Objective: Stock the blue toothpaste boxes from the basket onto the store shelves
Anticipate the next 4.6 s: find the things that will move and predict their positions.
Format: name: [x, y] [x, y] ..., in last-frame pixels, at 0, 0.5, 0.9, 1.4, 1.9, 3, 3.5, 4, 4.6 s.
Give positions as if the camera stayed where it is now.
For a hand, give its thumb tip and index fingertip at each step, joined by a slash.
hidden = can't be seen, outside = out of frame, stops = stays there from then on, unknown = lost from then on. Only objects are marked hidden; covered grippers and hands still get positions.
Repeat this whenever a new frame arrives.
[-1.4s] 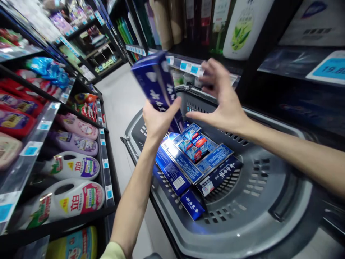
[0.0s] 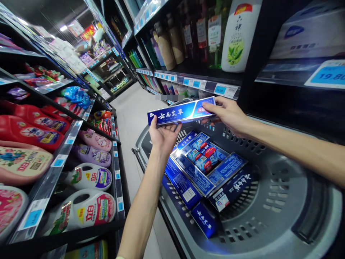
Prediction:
dark blue toothpaste box with white Chinese lettering: [182, 112] [181, 113] [180, 113] [173, 122] [172, 125] [179, 115] [177, 117] [189, 125] [244, 108]
left hand: [156, 115]/[166, 114] [156, 115]/[166, 115] [158, 114]/[166, 115] [151, 112]/[158, 104] [149, 112]/[155, 103] [160, 114]/[159, 103] [165, 116]/[158, 101] [211, 134]/[192, 100] [196, 129]/[193, 101]
right hand: [201, 105]/[203, 104] [200, 107]/[203, 106] [199, 110]/[201, 104] [198, 136]/[188, 137] [195, 139]/[187, 142] [211, 97]/[201, 115] [202, 107]/[200, 115] [199, 130]/[194, 115] [195, 129]/[194, 107]

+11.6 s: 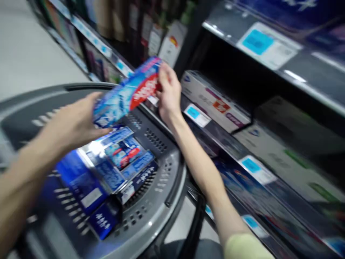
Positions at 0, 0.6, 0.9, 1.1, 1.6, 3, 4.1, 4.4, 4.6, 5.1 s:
red and light blue Colgate toothpaste box: [129, 94] [115, 98] [121, 98] [122, 98] [124, 100] [75, 101] [100, 101] [96, 102] [89, 100] [89, 108]
left hand: [114, 125]/[106, 91] [67, 104]/[41, 59] [80, 109]/[69, 73] [86, 112]/[79, 76] [82, 110]/[73, 75] [28, 64]/[59, 77] [30, 72]/[54, 76] [23, 69]/[45, 76] [23, 74]/[35, 80] [31, 79]/[40, 82]
right hand: [153, 67]/[150, 61] [151, 90]/[143, 94] [155, 90]/[149, 93] [155, 90]/[152, 94] [155, 93]/[153, 96] [104, 137]/[106, 112] [136, 94]/[133, 101] [134, 100]/[135, 99] [128, 108]/[134, 96] [126, 121]/[133, 102]

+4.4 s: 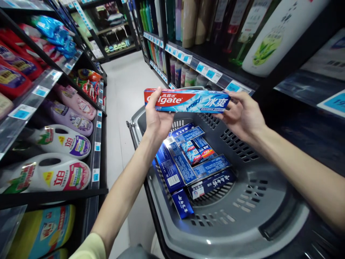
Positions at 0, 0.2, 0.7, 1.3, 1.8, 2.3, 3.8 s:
red and light blue Colgate toothpaste box: [187, 101] [183, 99] [182, 106] [176, 107] [181, 106] [181, 108] [184, 107]
left hand: [159, 85]/[165, 87] [158, 88]/[160, 90] [160, 90]/[161, 92] [153, 98]/[156, 91] [154, 98]/[155, 90] [152, 101]/[154, 85] [155, 107]/[152, 88]
right hand: [226, 93]/[225, 93] [220, 103]/[227, 89] [215, 116]/[226, 96] [199, 126]/[204, 105] [207, 118]/[209, 101] [199, 125]/[206, 99] [204, 120]/[203, 103]

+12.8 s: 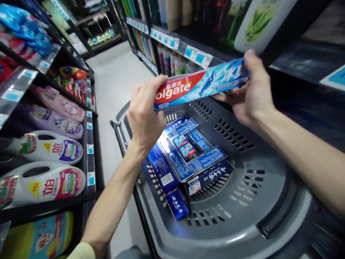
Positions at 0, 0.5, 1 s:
red and light blue Colgate toothpaste box: [201, 83] [190, 99] [179, 107]
left hand: [160, 107]/[168, 79] [154, 109]/[169, 83] [173, 117]/[193, 98]
right hand: [244, 54]/[234, 71] [211, 86]/[212, 92] [203, 92]/[198, 105]

